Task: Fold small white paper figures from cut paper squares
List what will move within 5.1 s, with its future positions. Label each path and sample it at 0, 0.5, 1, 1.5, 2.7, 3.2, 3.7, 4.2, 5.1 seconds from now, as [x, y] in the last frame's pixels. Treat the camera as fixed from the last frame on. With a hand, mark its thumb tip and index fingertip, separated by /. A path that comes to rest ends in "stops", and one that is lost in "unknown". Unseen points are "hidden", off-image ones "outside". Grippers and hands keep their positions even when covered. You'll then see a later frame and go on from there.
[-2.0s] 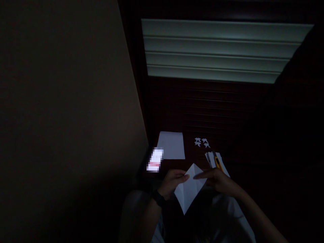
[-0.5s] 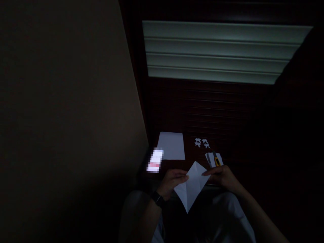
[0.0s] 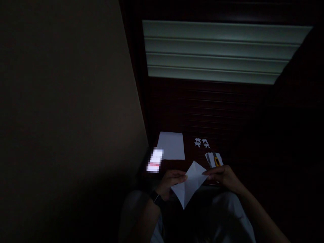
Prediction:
creased white paper piece: [189, 185] [190, 186] [194, 167] [192, 169] [196, 175] [203, 174] [209, 170] [209, 164] [198, 146]
left hand: [187, 177]/[188, 176] [187, 175]/[187, 166] [192, 170]/[198, 175] [185, 172]/[189, 176] [189, 167]/[189, 173] [190, 165]/[195, 163] [194, 185]/[196, 173] [194, 175]/[196, 174] [192, 154]/[190, 155]
right hand: [209, 177]/[205, 174] [208, 174]/[205, 175] [203, 184]/[197, 181] [209, 187]/[202, 166] [209, 187]/[198, 172] [207, 187]/[200, 177] [213, 183]/[208, 177] [212, 176]/[210, 173] [198, 153]/[198, 156]

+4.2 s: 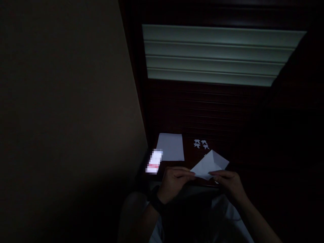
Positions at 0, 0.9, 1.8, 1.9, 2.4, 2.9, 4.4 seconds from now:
creased white paper piece: [209, 165] [198, 147] [192, 138] [192, 138] [191, 138] [189, 138] [189, 141]
left hand: [194, 176]/[196, 175] [192, 156]/[190, 156] [187, 142]/[187, 141] [187, 142]/[187, 141] [187, 143]/[187, 140] [186, 142]/[186, 141] [188, 142]/[189, 146]
right hand: [212, 177]/[210, 174] [197, 154]/[198, 157] [192, 142]/[191, 144] [192, 142]/[192, 143] [193, 142]/[192, 142] [192, 141]/[195, 139] [193, 141]/[194, 141]

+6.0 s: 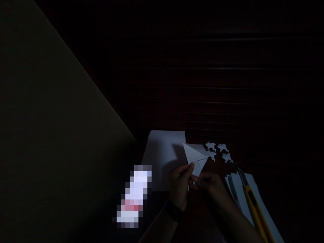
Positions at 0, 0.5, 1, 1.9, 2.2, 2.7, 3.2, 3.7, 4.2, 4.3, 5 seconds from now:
creased white paper piece: [196, 159] [196, 159] [196, 159] [194, 159] [201, 165] [197, 165] [199, 166] [200, 166] [209, 159] [212, 157] [205, 166]
left hand: [193, 166]/[196, 173] [194, 166]/[195, 172] [193, 166]/[195, 171] [194, 168]/[196, 170] [199, 172]/[202, 177] [196, 170]/[198, 172] [207, 177]/[206, 171] [208, 184]/[206, 175] [207, 189]/[202, 180] [204, 185]/[198, 171] [208, 182]/[208, 182]
right hand: [195, 177]/[195, 184] [193, 178]/[194, 186] [192, 178]/[193, 186] [199, 173]/[200, 179] [206, 168]/[210, 179] [212, 165]/[209, 172] [205, 171]/[208, 180] [205, 172]/[209, 182] unknown

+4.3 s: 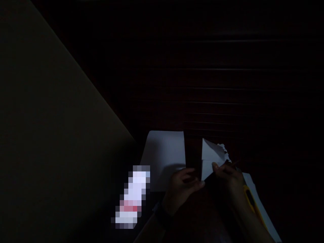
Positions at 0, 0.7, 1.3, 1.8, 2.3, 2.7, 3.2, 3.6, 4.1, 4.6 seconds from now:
creased white paper piece: [211, 157] [204, 166] [203, 165] [201, 162] [199, 168] [201, 165] [197, 172] [198, 173] [200, 184] [197, 178]
left hand: [203, 185]/[197, 171] [207, 182]/[207, 182] [205, 182]/[205, 180] [203, 183]/[201, 174] [199, 181]/[197, 168] [201, 177]/[201, 170] [192, 170]/[195, 174] [194, 172]/[196, 170] [190, 172]/[195, 171] [193, 171]/[196, 171]
right hand: [216, 165]/[222, 176] [210, 170]/[216, 179] [211, 167]/[214, 178] [208, 167]/[204, 162] [207, 168]/[204, 166] [206, 168]/[201, 171] [205, 179]/[205, 170] [205, 175]/[202, 166] [208, 175]/[205, 171] [205, 173]/[206, 180]

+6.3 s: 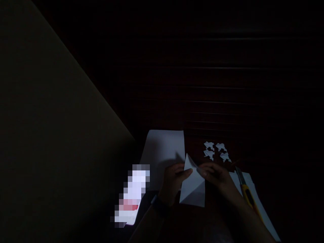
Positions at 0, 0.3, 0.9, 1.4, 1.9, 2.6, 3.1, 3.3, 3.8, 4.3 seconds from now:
creased white paper piece: [193, 182] [189, 172] [198, 190] [195, 184] [200, 187] [203, 190] [203, 188] [202, 188] [200, 179] [201, 183]
left hand: [192, 170]/[193, 168] [186, 165]/[186, 163] [185, 167]/[191, 163] [192, 171]/[193, 164] [195, 174]/[198, 175] [197, 174]/[200, 178] [197, 174]/[200, 176] [196, 173]/[198, 174] [195, 174]/[195, 169] [196, 174]/[196, 172]
right hand: [205, 172]/[202, 168] [200, 176]/[198, 166] [207, 174]/[203, 172] [208, 166]/[207, 161] [207, 170]/[207, 167] [207, 172]/[202, 169] [206, 173]/[204, 158] [206, 170]/[207, 157] [203, 171]/[198, 171] [203, 173]/[198, 169]

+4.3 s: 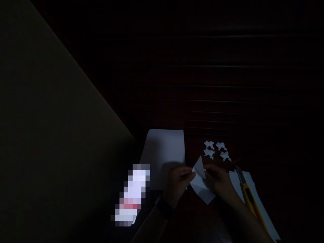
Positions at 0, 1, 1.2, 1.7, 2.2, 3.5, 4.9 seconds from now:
creased white paper piece: [201, 182] [201, 188] [202, 189] [198, 189] [196, 188] [195, 185] [190, 192]

